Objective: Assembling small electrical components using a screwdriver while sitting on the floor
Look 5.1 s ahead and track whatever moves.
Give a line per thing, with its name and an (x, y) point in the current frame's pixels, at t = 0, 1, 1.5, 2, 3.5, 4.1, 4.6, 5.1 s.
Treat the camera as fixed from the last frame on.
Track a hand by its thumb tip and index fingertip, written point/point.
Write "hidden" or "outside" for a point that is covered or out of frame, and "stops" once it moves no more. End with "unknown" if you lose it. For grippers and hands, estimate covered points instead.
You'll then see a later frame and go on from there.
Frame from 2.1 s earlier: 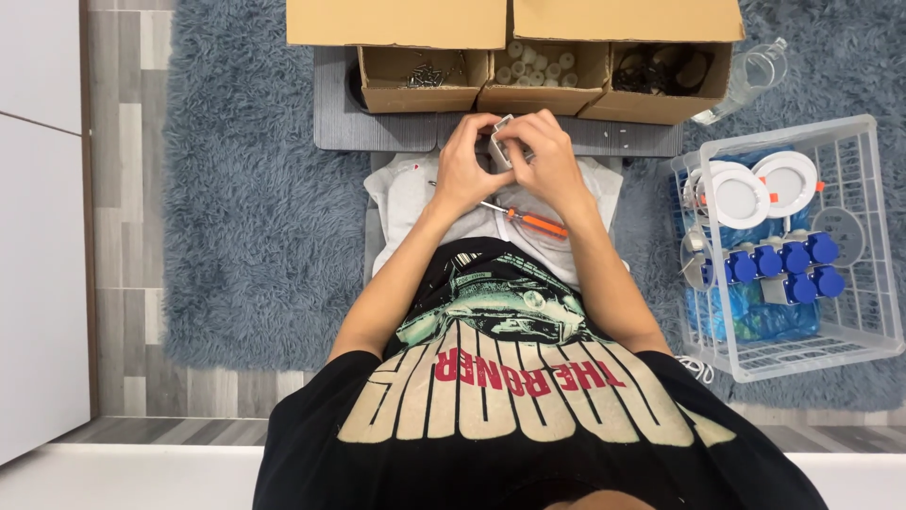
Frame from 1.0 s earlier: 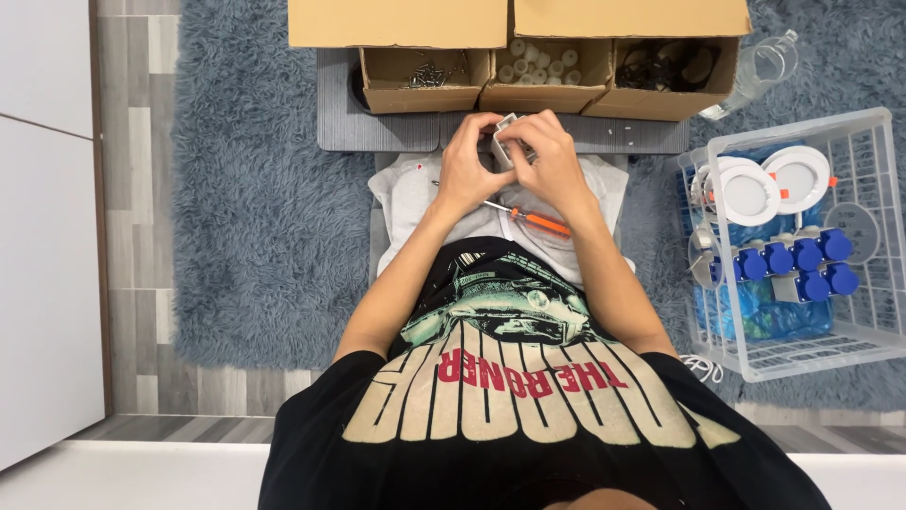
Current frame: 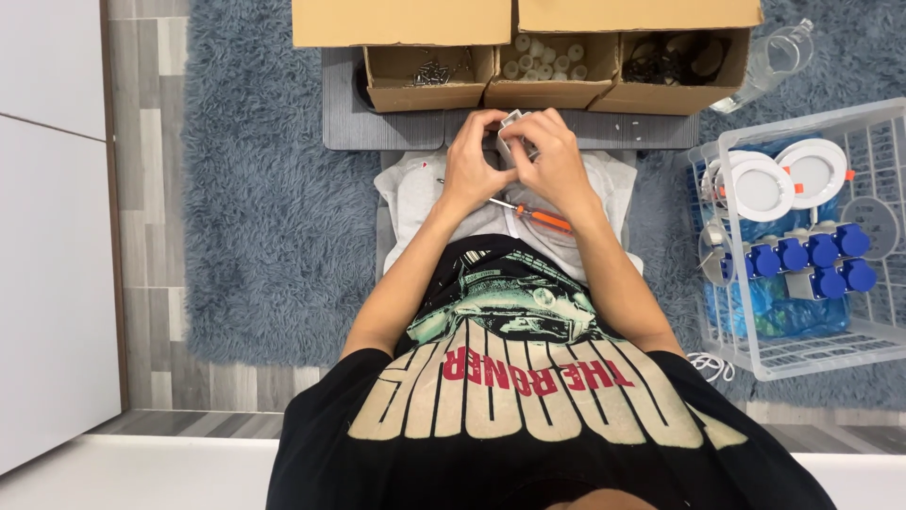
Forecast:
right hand: (511, 138)/(503, 138) (526, 136)/(518, 135) (531, 131)/(528, 116) (524, 142)/(517, 133) (519, 140)/(512, 134) stops

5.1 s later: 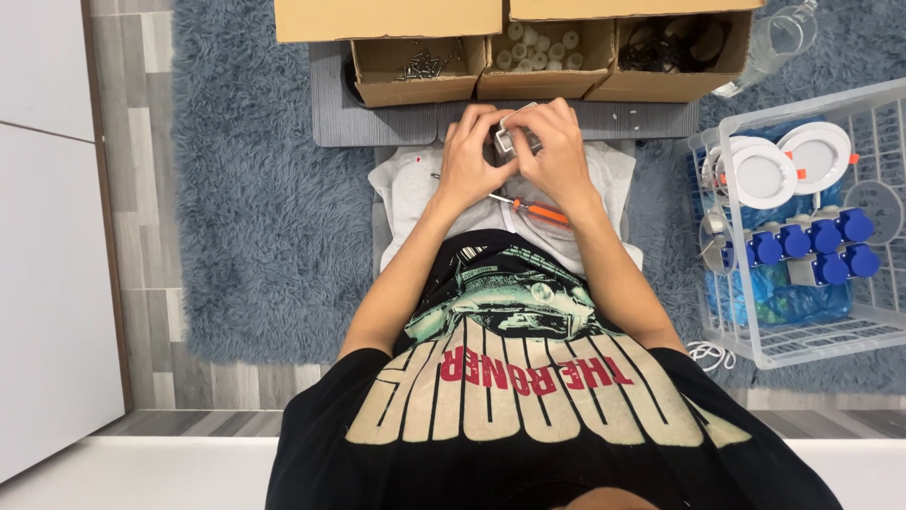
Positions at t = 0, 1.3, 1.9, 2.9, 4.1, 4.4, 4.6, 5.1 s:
right hand: (512, 127)/(504, 126) (573, 114)/(573, 99) (553, 129)/(556, 118) (507, 119)/(498, 113) (511, 112)/(504, 118) (508, 113)/(500, 117) (511, 112)/(502, 114) (530, 119)/(521, 119)

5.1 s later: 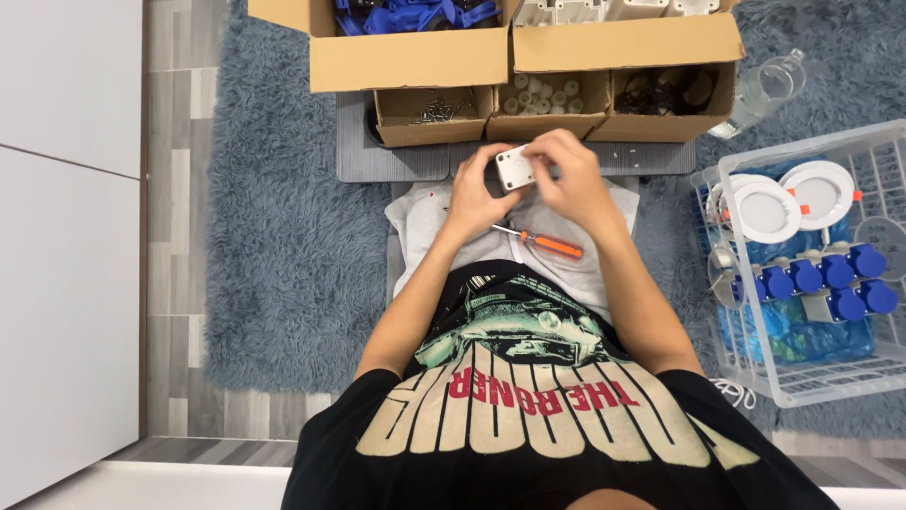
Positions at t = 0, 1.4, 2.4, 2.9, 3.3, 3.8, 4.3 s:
white plastic socket housing: (515, 169) (513, 196) (514, 206) stops
left hand: (520, 198)/(509, 152) (522, 225)/(508, 177) (513, 231)/(507, 175) (516, 233)/(511, 181) (503, 220)/(499, 171) (503, 220)/(504, 184) (498, 216)/(497, 169)
right hand: (536, 158)/(527, 158) (525, 209)/(525, 167) (522, 225)/(523, 179) (536, 211)/(524, 174) (525, 227)/(523, 179) (523, 227)/(522, 177) (518, 237)/(520, 183)

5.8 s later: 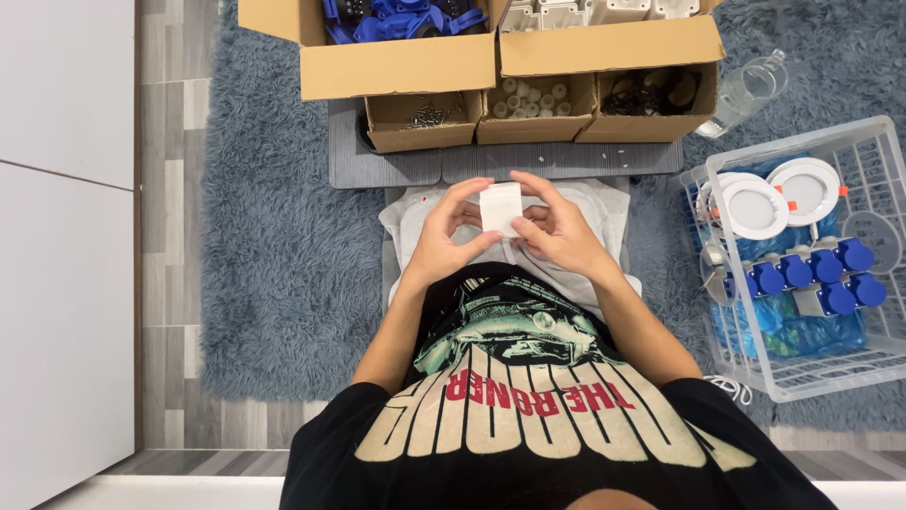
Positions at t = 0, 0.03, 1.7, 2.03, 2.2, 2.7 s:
clear glass jar mug: (745, 93) (745, 93) (745, 93) (745, 93) (745, 93) (715, 96)
left hand: (503, 236)/(488, 182) (504, 236)/(489, 183) (511, 246)/(510, 217) (509, 238)/(508, 217) (513, 241)/(510, 219) (507, 248)/(498, 229)

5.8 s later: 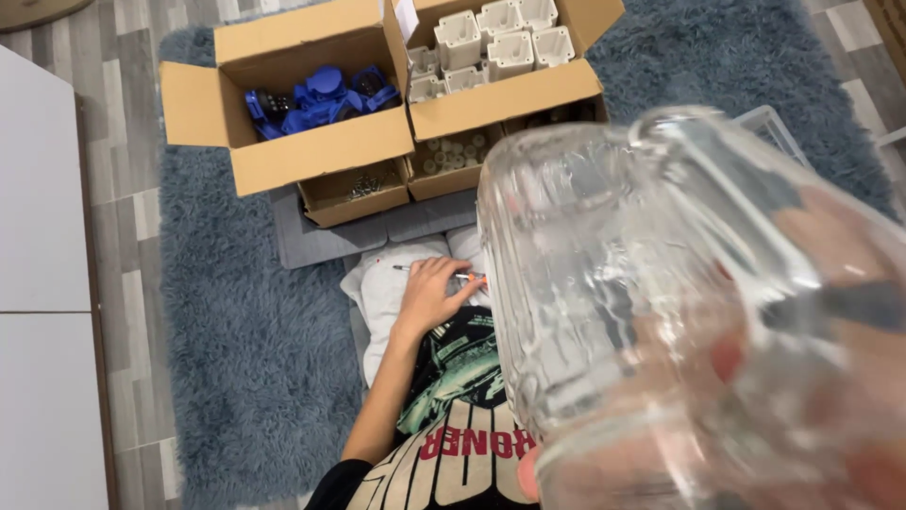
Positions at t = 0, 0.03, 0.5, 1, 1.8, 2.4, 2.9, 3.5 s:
clear glass jar mug: hidden hidden (651, 238) (690, 86) (634, 137) stops
left hand: (479, 283)/(470, 266) (479, 284)/(470, 267) (478, 294)/(469, 275) (473, 501)/(534, 429) (544, 454)/(581, 420) (639, 476)/(657, 477) (466, 290)/(519, 287) (473, 299)/(473, 279)

